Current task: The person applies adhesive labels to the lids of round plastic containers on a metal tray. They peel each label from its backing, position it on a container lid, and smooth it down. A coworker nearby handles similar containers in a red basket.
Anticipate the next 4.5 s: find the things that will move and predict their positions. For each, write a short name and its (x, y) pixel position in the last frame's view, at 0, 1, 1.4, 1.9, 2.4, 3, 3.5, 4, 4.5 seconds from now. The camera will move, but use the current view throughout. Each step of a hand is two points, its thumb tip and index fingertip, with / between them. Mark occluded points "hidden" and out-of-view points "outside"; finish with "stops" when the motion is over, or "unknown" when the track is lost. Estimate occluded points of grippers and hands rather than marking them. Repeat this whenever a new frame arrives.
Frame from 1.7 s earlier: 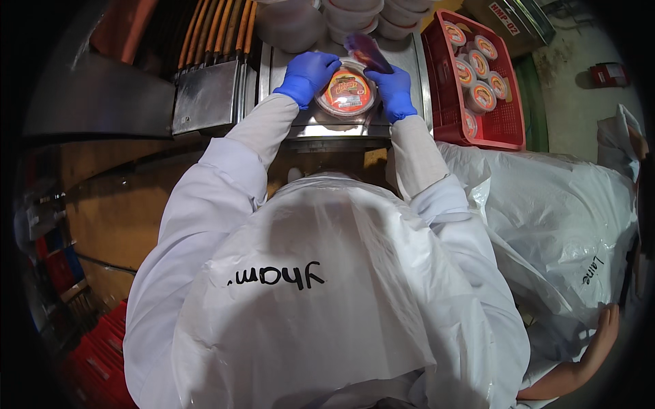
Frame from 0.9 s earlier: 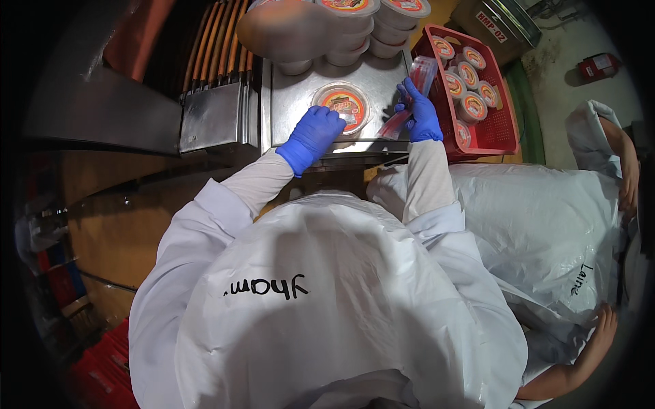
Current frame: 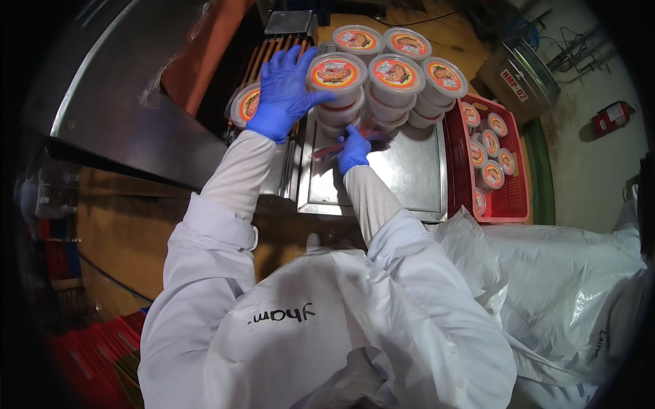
bundle of red-printed clear seal strips: (350, 143) (436, 163) (459, 142) (408, 150) (391, 127) (387, 130) (436, 215) (498, 250) (409, 243)
round plastic tub with orange label: (336, 78) (359, 169) (359, 169) (359, 169) (354, 164) (353, 169) (309, 123) (269, 89) (271, 104)
round plastic tub with orange label: (339, 107) (354, 187) stops
round plastic tub with orange label: (339, 124) (349, 201) stops
single clear seal band: hidden (431, 128) (397, 134) (353, 176) (355, 180) (361, 190) (317, 130) hidden hidden
left hand: (326, 100)/(311, 55) (427, 142)/(424, 133) (365, 120)/(373, 121) (313, 149)/(310, 132) (343, 132)/(338, 130) (346, 204)/(346, 189) (303, 145)/(298, 132) (273, 113)/(268, 71) (363, 144)/(359, 99)
right hand: (347, 127)/(351, 128) (423, 150)/(431, 135) (427, 157)/(438, 135) (394, 161)/(399, 147) (382, 139)/(384, 137) (380, 140)/(381, 135) (442, 195)/(435, 190) (457, 219)/(470, 215) (407, 242)/(421, 238)

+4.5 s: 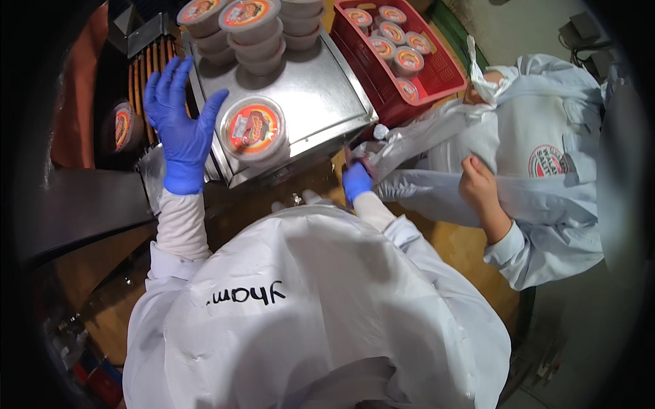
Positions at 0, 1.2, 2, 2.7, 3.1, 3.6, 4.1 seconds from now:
bundle of red-printed clear seal strips: (353, 158) (359, 118) (364, 143) (340, 143) (317, 144) (355, 89) (318, 118)
left hand: (222, 98)/(189, 65) (325, 138)/(294, 74) (372, 157)/(355, 112) (345, 157)/(343, 155) (364, 127)/(356, 136) (292, 113)/(266, 79) (275, 115)/(255, 98)
right hand: (351, 158)/(362, 148) (357, 131)/(342, 128) (368, 140)/(354, 115) (358, 152)/(347, 94) (347, 140)/(330, 97) (363, 66)/(332, 80) (307, 97)/(301, 92)

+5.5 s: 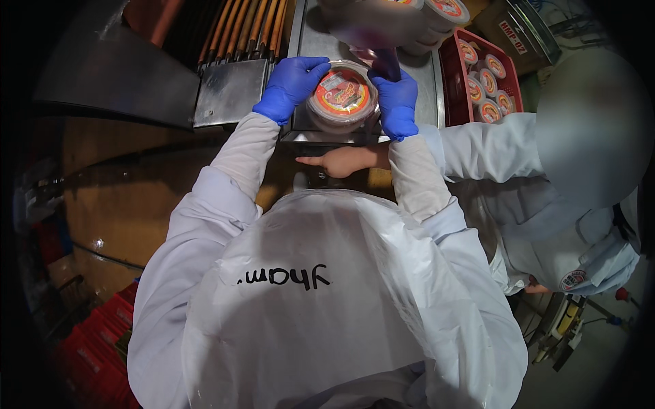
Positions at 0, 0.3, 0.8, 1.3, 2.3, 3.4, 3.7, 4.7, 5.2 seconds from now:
bundle of red-printed clear seal strips: (384, 63) (384, 60) (445, 122) (472, 164) (472, 168) (472, 165) (476, 166) (490, 191) (491, 199)
left hand: (328, 65)/(326, 64) (333, 67)/(325, 62) (344, 32)/outside unknown
right hand: (371, 73)/(377, 67) (369, 72)/(374, 68) (429, 119)/(431, 100) (462, 161)/(460, 141) (465, 161)/(461, 146) (464, 157)/(463, 146) (469, 156)/(468, 142) (490, 178)/(489, 164) (488, 190)/(484, 177)

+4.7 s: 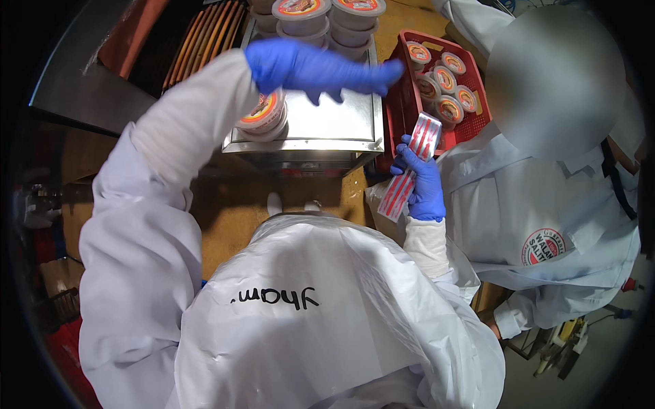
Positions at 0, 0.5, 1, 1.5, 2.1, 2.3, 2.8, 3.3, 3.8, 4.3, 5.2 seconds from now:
bundle of red-printed clear seal strips: (410, 166) (415, 175) (412, 167) (410, 178) (411, 196) (407, 193) (394, 184) (384, 180) (408, 200) (400, 185) (412, 172)
left hand: (394, 78)/(380, 89) (285, 172)/(276, 184) (315, 135)/(354, 103) unknown
right hand: (404, 150)/(405, 138) (405, 164)/(404, 154) (404, 152)/(405, 142) (402, 166)/(404, 156) (403, 184)/(407, 173) (401, 180)/(401, 169) (384, 169)/(384, 158) (375, 166)/(376, 155) (403, 187)/(406, 176) (394, 172)/(394, 162) (410, 155)/(407, 146)

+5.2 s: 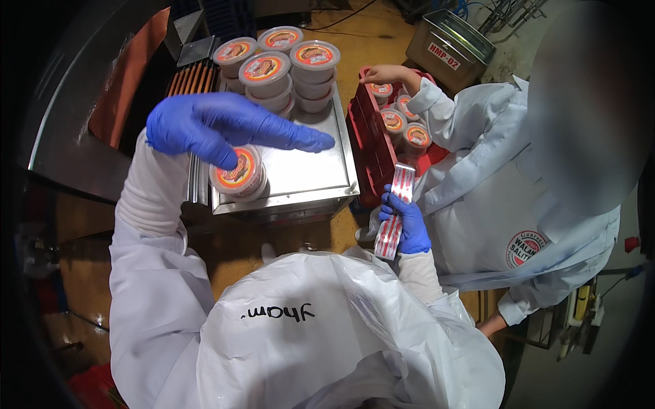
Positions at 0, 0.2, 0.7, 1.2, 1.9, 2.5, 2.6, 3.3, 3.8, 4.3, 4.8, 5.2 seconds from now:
bundle of red-printed clear seal strips: (395, 210) (391, 209) (384, 213) (359, 200) (287, 161) (313, 196) (324, 206) (322, 217) (325, 212) (344, 205) (378, 187) (355, 155)
round plastic tub with orange label: (236, 171) (236, 171) (236, 171) (236, 171) (237, 169) (241, 208) (244, 210) (142, 132) (125, 146) hidden hidden hidden
left hand: (231, 174)/(311, 147) (218, 70)/(295, 43) (221, 60)/(213, 78) (237, 131)/(236, 118) (214, 186)/(218, 181) (236, 231)/(243, 214) (239, 228)/(242, 221) (154, 151)/(147, 142) (256, 175)/(235, 141) (205, 40)/(202, 44) (375, 1)/(385, 6) (333, 105)/(330, 102)
right hand: (392, 195)/(388, 187) (386, 194)/(382, 185) (379, 200)/(373, 191) (363, 175)/(344, 177) (264, 161)/(276, 156) (302, 177)/(301, 180) (328, 177)/(314, 181) (324, 195)/(311, 192) (331, 186)/(317, 187) (354, 179)/(336, 185) (386, 169)/(373, 171) (347, 144)/(348, 140)

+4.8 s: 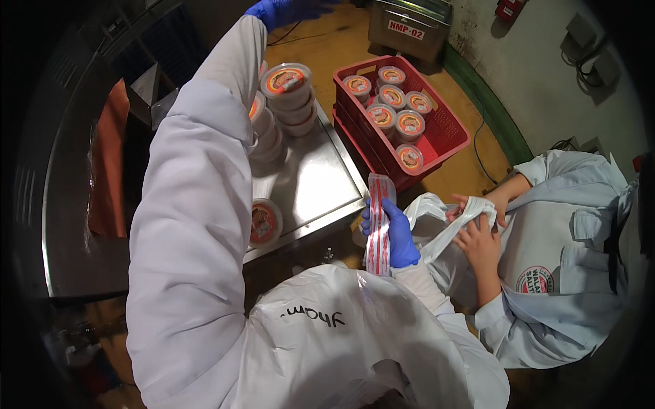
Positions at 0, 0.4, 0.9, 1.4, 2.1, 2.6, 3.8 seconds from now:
bundle of red-printed clear seal strips: (380, 223) (347, 198) (331, 222) (331, 215) (277, 194) (276, 183) (284, 162)
round plastic tub with orange label: (262, 223) (262, 223) (262, 223) (262, 223) (262, 223) (278, 203) (168, 183)
single clear seal band: hidden hidden (310, 198) (281, 229) (263, 238) (275, 230) (167, 202)
left hand: outside/(336, 1) (306, 162)/(303, 155) (308, 199)/(312, 198) (238, 237)/(254, 233) (232, 228)/(230, 221) (249, 209)/(245, 205) (167, 208)/(164, 203)
right hand: (384, 202)/(370, 204) (335, 190)/(336, 182) (317, 215)/(320, 206) (313, 222)/(317, 208) (278, 212)/(282, 202) (278, 196)/(280, 188) (273, 148)/(278, 147)

